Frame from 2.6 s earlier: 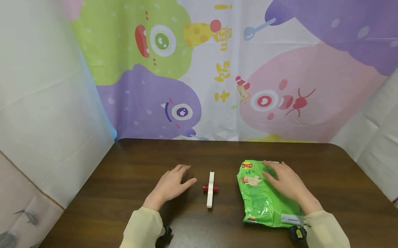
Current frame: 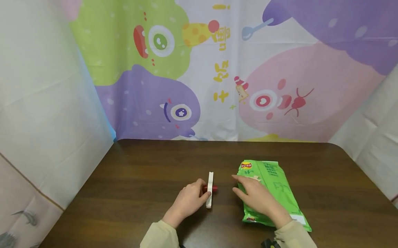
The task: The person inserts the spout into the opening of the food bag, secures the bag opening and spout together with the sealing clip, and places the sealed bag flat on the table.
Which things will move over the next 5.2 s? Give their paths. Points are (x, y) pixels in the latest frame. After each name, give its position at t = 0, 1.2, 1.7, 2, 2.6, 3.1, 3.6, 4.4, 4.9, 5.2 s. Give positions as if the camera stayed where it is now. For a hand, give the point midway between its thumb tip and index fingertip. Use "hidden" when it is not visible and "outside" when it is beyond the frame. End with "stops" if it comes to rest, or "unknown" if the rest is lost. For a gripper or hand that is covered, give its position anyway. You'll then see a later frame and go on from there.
white sealing clip: (210, 189) (211, 188) (210, 190) (210, 189) (210, 186) (212, 186) (213, 184) (215, 181) (216, 178) (218, 175)
red plastic spout: (211, 189) (211, 194) (209, 194) (207, 192) (210, 189) (211, 187) (211, 183) (214, 177) (214, 174) (216, 170)
left hand: (206, 186) (203, 189) (200, 186) (199, 186) (200, 186) (200, 184) (202, 182) (210, 176) (212, 174) (213, 170)
right hand: (229, 179) (218, 177) (223, 174) (224, 174) (222, 178) (224, 178) (226, 177) (228, 171) (229, 171) (232, 168)

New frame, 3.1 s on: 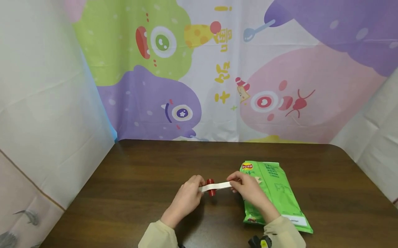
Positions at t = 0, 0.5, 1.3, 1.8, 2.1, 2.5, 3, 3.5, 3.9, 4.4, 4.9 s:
white sealing clip: (213, 187) (213, 185) (216, 181) (217, 178) (219, 175) (219, 177) (218, 178) stops
red plastic spout: (211, 187) (212, 184) (215, 178) (215, 174) (217, 170) (216, 172) (215, 173) stops
left hand: (201, 185) (203, 183) (211, 177) (213, 174) stops
right hand: (225, 178) (227, 178) (229, 172) (230, 172) (233, 169) (232, 170) (231, 170) (231, 171) stops

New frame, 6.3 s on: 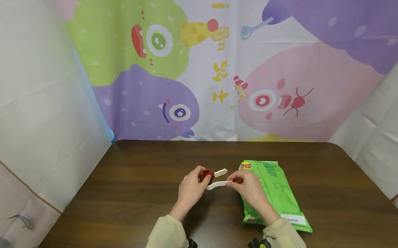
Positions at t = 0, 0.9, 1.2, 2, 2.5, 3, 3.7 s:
white sealing clip: (212, 183) (209, 188) (209, 190) (207, 193) (207, 194) (207, 197) (205, 198)
red plastic spout: (207, 175) (205, 179) (206, 181) (205, 185) stops
left hand: (207, 172) (205, 175) (205, 177) stops
right hand: (223, 179) (221, 188) (220, 192) (217, 196) (217, 197) (218, 198) (216, 202)

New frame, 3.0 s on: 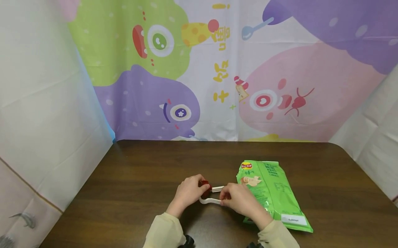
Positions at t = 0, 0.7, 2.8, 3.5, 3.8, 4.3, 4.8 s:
right hand: (218, 198) (216, 202) (240, 175) (250, 172) (253, 170) (261, 167) (268, 168)

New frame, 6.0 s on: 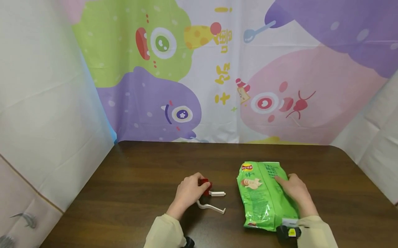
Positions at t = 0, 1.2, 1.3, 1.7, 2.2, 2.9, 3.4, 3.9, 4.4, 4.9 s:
red plastic spout: (206, 187) (206, 186) (206, 186) (206, 185) (208, 179) (211, 174) (210, 169) (213, 168) stops
green potato chip bag: (267, 196) (260, 196) (260, 196) (258, 196) (257, 198) (253, 202) (251, 202) stops
left hand: (205, 180) (205, 179) (204, 179) (204, 178) (205, 172) (206, 167) (206, 162) (209, 161) stops
right hand: (277, 173) (269, 170) (268, 169) (268, 169) (267, 174) (263, 176) (260, 174) (258, 173) stops

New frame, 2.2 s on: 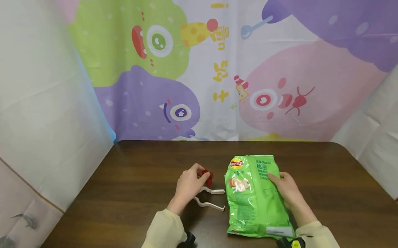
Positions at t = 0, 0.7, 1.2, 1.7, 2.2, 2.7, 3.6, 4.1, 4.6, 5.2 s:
red plastic spout: (208, 178) (210, 172) (209, 167) (212, 167) (213, 166) (213, 166) (216, 167) stops
green potato chip bag: (257, 196) (253, 199) (251, 200) (250, 200) stops
left hand: (204, 170) (206, 165) (205, 160) (208, 159) (208, 159) (209, 160) (212, 161) stops
right hand: (267, 172) (263, 173) (259, 172) (257, 171) (256, 170) stops

